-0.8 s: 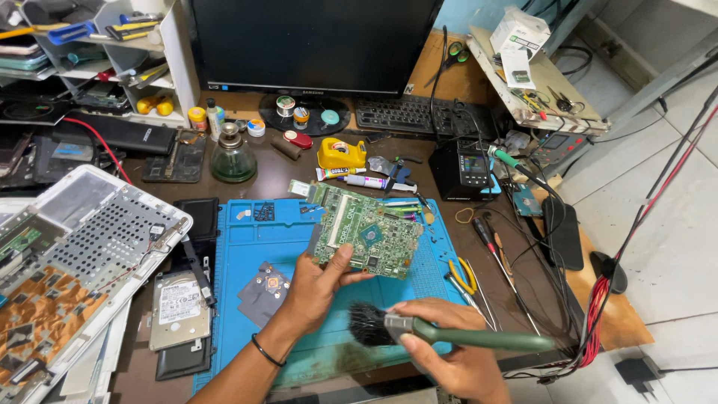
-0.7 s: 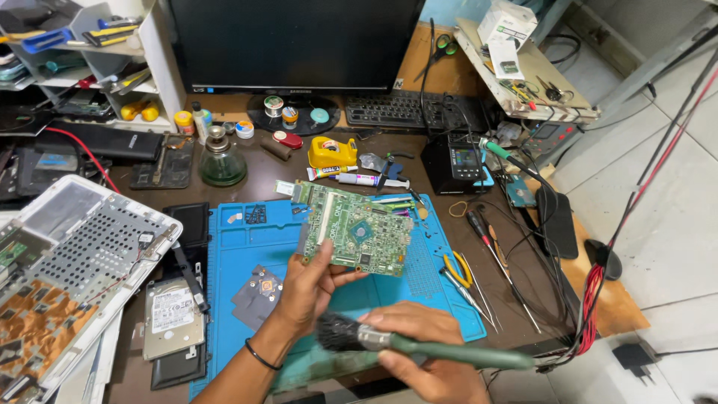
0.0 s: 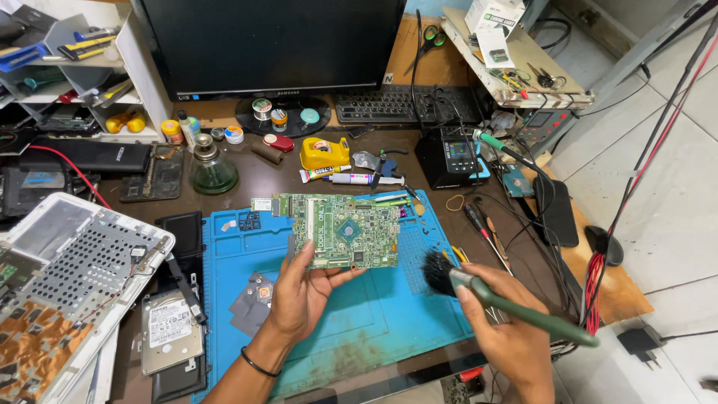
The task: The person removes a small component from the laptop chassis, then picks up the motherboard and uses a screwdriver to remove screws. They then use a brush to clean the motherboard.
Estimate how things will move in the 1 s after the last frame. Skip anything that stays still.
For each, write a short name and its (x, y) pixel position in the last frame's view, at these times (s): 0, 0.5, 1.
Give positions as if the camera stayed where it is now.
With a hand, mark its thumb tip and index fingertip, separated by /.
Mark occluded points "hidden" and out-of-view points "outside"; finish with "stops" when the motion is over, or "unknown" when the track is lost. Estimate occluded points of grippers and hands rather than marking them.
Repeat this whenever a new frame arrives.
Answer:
green-handled brush with black bristles: (503, 303) (525, 248) (466, 252)
left hand: (313, 252)/(312, 265) (312, 253)/(332, 246) (312, 252)/(330, 239)
right hand: (464, 297)/(462, 277) (506, 269)/(513, 264) (469, 273)/(481, 261)

